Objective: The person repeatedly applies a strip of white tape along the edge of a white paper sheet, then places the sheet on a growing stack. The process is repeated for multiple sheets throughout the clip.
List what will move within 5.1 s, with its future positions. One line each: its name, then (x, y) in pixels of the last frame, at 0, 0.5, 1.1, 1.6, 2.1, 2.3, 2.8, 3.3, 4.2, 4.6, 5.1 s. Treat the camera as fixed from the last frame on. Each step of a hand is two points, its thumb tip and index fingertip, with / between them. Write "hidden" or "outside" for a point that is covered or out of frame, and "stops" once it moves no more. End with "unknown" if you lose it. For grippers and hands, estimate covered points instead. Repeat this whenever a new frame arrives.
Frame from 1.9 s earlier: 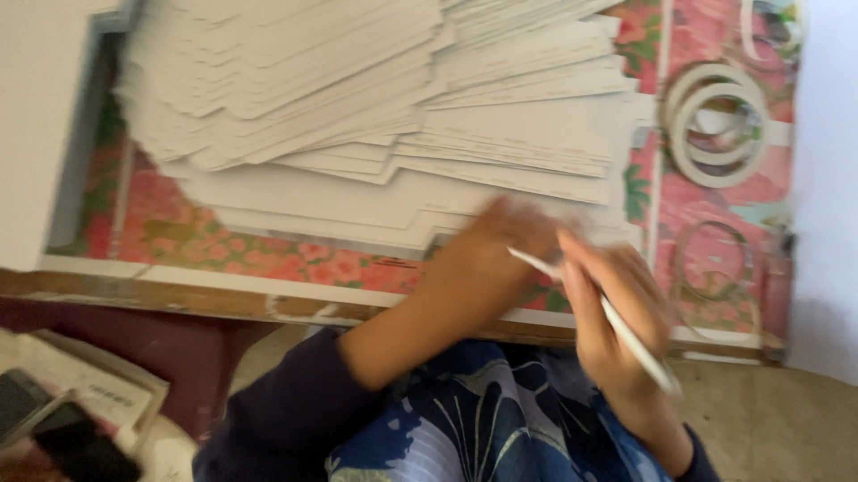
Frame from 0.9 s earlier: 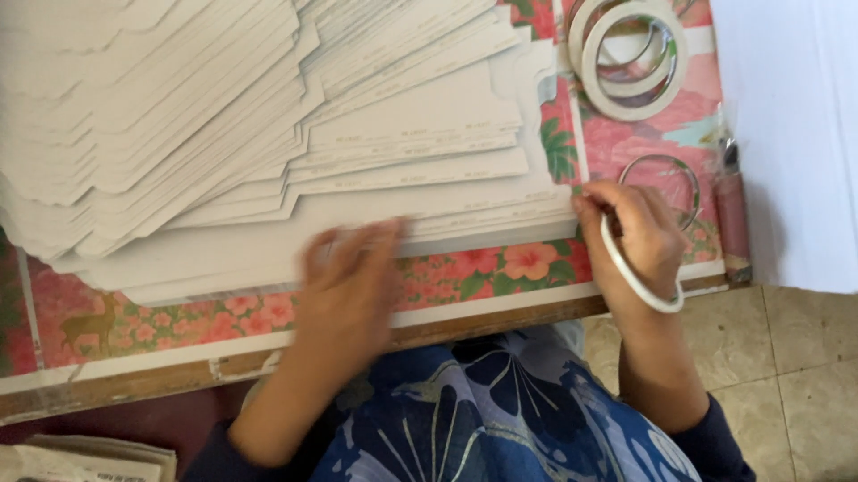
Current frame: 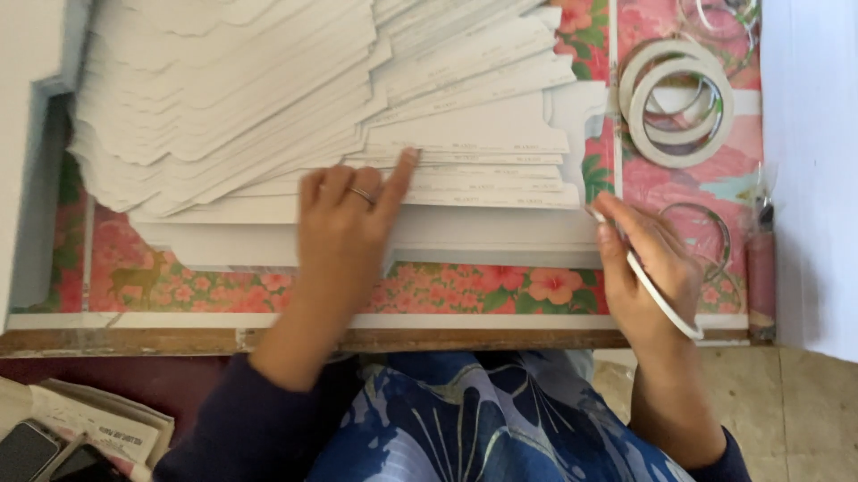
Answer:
thin white tape roll: (662, 295) (601, 360) (544, 297) (669, 297) (724, 283) (667, 280) (675, 301) (587, 305) (683, 303) (726, 299) (697, 304)
small metal blade: (414, 155) (580, 229) (418, 229) (473, 236) (471, 169) (411, 159) (577, 200) (453, 188) (434, 239) (638, 219) (446, 169)
white die-cut paper sheet: (375, 241) (375, 241) (375, 241) (380, 238) (396, 215) (386, 209) (366, 209) (366, 209) (366, 209) hidden hidden
white die-cut paper sheet: hidden hidden hidden hidden hidden hidden (371, 241) (371, 241) (382, 246) (387, 239) (385, 210)
left hand: (372, 181)/(410, 151) (558, 252)/(572, 226) (391, 274)/(415, 233) (427, 284)/(464, 240) (382, 216)/(463, 172) (347, 186)/(405, 157) (570, 270)/(571, 200) (426, 251)/(446, 197) (421, 280)/(424, 242) (587, 267)/(630, 217) (399, 196)/(440, 159)
right hand: (607, 225)/(604, 201) (537, 287)/(532, 271) (478, 239)/(472, 209) (616, 227)/(623, 216) (682, 202)/(703, 189) (619, 215)/(623, 204) (631, 226)/(636, 196) (516, 250)/(504, 228) (632, 235)/(635, 224) (664, 223)/(668, 202) (641, 237)/(635, 208)

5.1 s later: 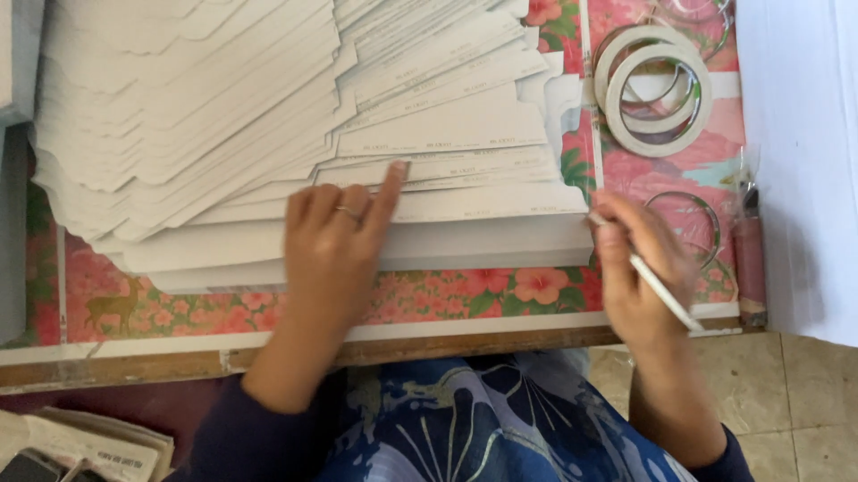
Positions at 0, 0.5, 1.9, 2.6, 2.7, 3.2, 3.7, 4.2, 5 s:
thin white tape roll: (666, 292) (620, 359) (637, 283) (622, 282) (601, 291) (607, 336) (623, 291) (618, 285) (595, 304)
small metal blade: (405, 170) (573, 215) (592, 206) (317, 131) (299, 126) (534, 215) (525, 243) (515, 249) (364, 205)
white die-cut paper sheet: (349, 214) (319, 221) (319, 221) hidden hidden hidden hidden hidden hidden
white die-cut paper sheet: (369, 254) (369, 254) (349, 257) (320, 183) (318, 179) (324, 202) stops
left hand: (359, 200)/(398, 160) (565, 253)/(574, 211) (550, 248)/(579, 205) (307, 167)/(313, 126) (260, 154)/(290, 123) (536, 282)/(530, 211) (505, 287)/(522, 241) (489, 293)/(511, 249) (378, 258)/(353, 208)
right hand: (607, 227)/(602, 197) (562, 275)/(558, 268) (578, 224)/(582, 217) (570, 214)/(565, 198) (536, 232)/(535, 197) (542, 266)/(551, 268) (561, 237)/(580, 219) (560, 231)/(574, 213) (528, 239)/(554, 222)

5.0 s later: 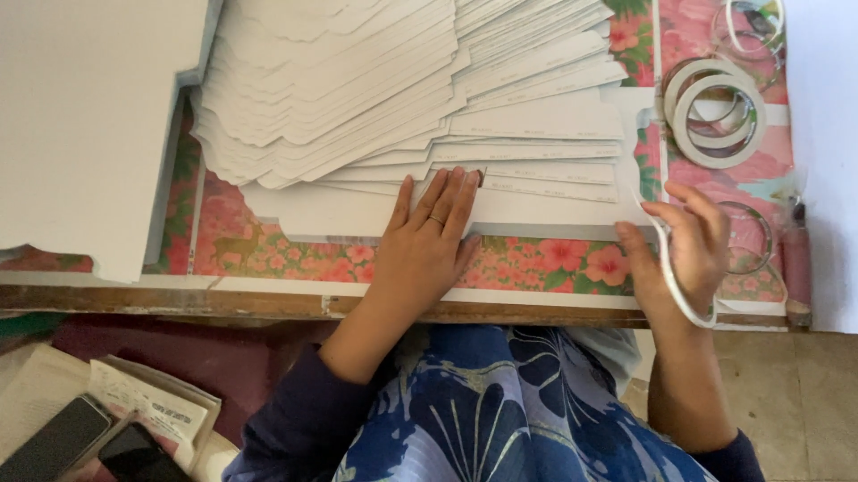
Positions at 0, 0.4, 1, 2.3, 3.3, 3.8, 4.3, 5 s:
thin white tape roll: (685, 278) (579, 247) (668, 266) (712, 269) (676, 289) (558, 251) (729, 256) (742, 232)
small metal blade: (479, 178) (477, 193) (490, 193) (535, 157) (620, 199) (459, 195) (496, 198) hidden
white die-cut paper sheet: (436, 210) (436, 210) (436, 210) (437, 192) (419, 182) (419, 182) (419, 182) hidden
white die-cut paper sheet: hidden hidden hidden (434, 218) (434, 218) (434, 218) (432, 210) (472, 172)
left hand: (479, 229)/(475, 178) (463, 230)/(476, 190) (467, 225)/(489, 188) (506, 190)/(536, 161) (605, 248)/(614, 196) (436, 230)/(452, 197) (475, 223)/(494, 198) (498, 166)/(562, 148)
right hand: (622, 220)/(649, 205) (511, 208)/(514, 216) (614, 206)/(611, 195) (671, 195)/(674, 176) (644, 222)/(651, 217) (502, 199)/(499, 209) (684, 198)/(687, 193) (705, 170)/(744, 162)

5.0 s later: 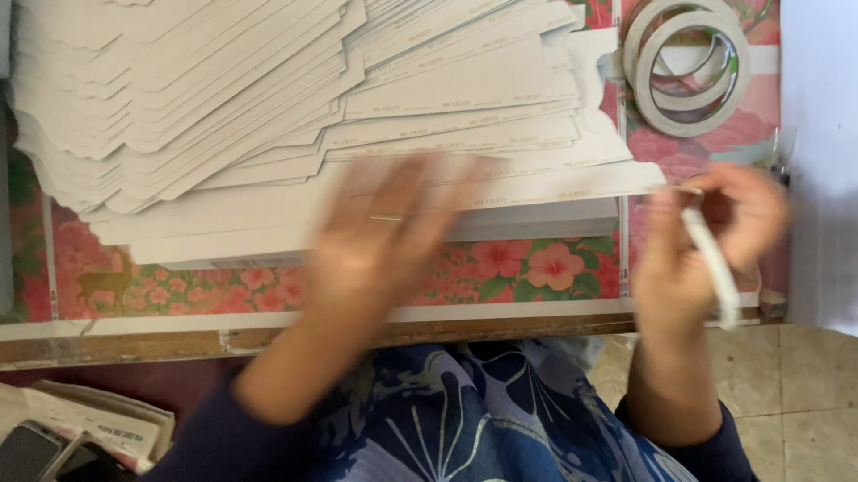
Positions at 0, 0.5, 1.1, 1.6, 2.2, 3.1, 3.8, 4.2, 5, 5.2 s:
thin white tape roll: (712, 268) (669, 280) (580, 290) (639, 278) (681, 280) (675, 287) (647, 289) (508, 310) (663, 292) (643, 295)
small metal blade: hidden hidden hidden (403, 217) (645, 204) (574, 192) (327, 240) (358, 230) (384, 237) (443, 235)
white die-cut paper sheet: (382, 205) (351, 186) (345, 189) (345, 189) (345, 189) hidden hidden hidden hidden hidden
white die-cut paper sheet: hidden (353, 230) (353, 230) (353, 230) (357, 230) (348, 204) (336, 201) stops
white die-cut paper sheet: hidden hidden hidden hidden hidden (360, 240) (360, 240) (360, 240) (349, 237) (340, 237)
left hand: (419, 190)/(489, 172) (367, 198)/(398, 153) (430, 237)/(444, 173) (371, 258)/(395, 221) (583, 261)/(632, 204) (579, 249)/(571, 186) (323, 280)/(313, 246) (351, 267)/(352, 229) (353, 259)/(379, 238) (407, 283)/(435, 240)
right hand: (670, 188)/(718, 178) (612, 211)/(606, 179) (505, 235)/(493, 210) (574, 214)/(565, 191) (625, 206)/(636, 236) (630, 206)/(633, 177) (574, 238)/(596, 208) (434, 251)/(413, 233) (609, 218)/(608, 214) (598, 222)/(596, 217)

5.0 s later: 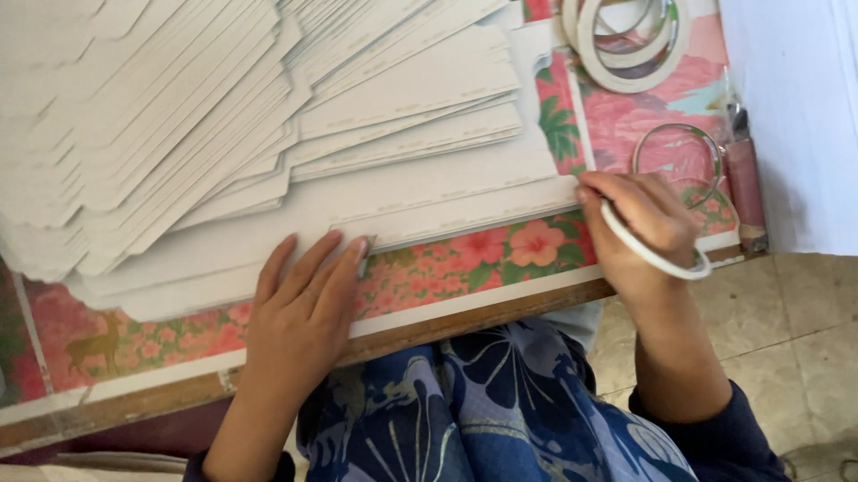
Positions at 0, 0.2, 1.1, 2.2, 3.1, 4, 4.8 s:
thin white tape roll: (653, 244) (634, 250) (633, 233) (546, 267) (674, 241) (649, 249) (492, 282)
small metal blade: (369, 245) (427, 231) hidden (357, 236) (397, 163) (540, 178) (371, 260)
white die-cut paper sheet: (335, 252) (326, 253) (296, 227) (299, 219) hidden hidden hidden
white die-cut paper sheet: hidden hidden (312, 262) (312, 262) (307, 237) stops
left hand: (343, 274)/(363, 247) (401, 286)/(419, 239) (354, 215)/(369, 182) (335, 283)/(350, 242) (324, 226)/(386, 172) (555, 242)/(531, 176) (350, 299)/(363, 266)
right hand: (587, 182)/(585, 178) (577, 187)/(574, 184) (595, 192)/(563, 158) (470, 233)/(466, 199) (627, 170)/(641, 166) (591, 183)/(589, 161) (415, 245)/(400, 227)

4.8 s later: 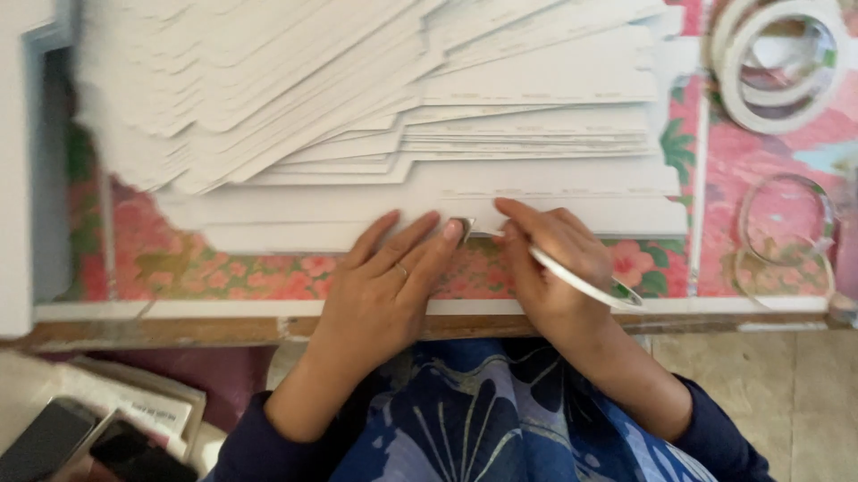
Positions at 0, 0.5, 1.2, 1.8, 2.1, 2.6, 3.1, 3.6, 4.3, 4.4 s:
thin white tape roll: (586, 278) (746, 281) (747, 242) (754, 278) (680, 269) (703, 272) (780, 275) (796, 242) (707, 337) (655, 274)
small metal blade: (464, 229) (499, 213) (432, 121) (626, 185) (562, 194) (454, 209) (499, 193) (551, 175) (491, 183) (484, 184)
white die-cut paper sheet: (422, 230) (439, 229) (424, 175) (400, 179) (400, 179) (400, 179) (400, 179) hidden hidden hidden
left hand: (431, 264)/(457, 233) (479, 263)/(492, 219) (348, 155)/(426, 117) (639, 251)/(625, 181) (516, 231)/(539, 175) (426, 252)/(446, 210) (540, 260)/(611, 216) (499, 196)/(553, 170) (564, 260)/(587, 219) (464, 237)/(481, 192)
right hand: (511, 224)/(500, 202) (676, 209)/(695, 213) (681, 177)/(696, 188) (687, 208)/(691, 187) (592, 229)/(582, 202) (620, 211)/(616, 190) (679, 211)/(690, 215) (688, 192)/(696, 191) (617, 285)/(610, 265) (566, 243)/(553, 216)

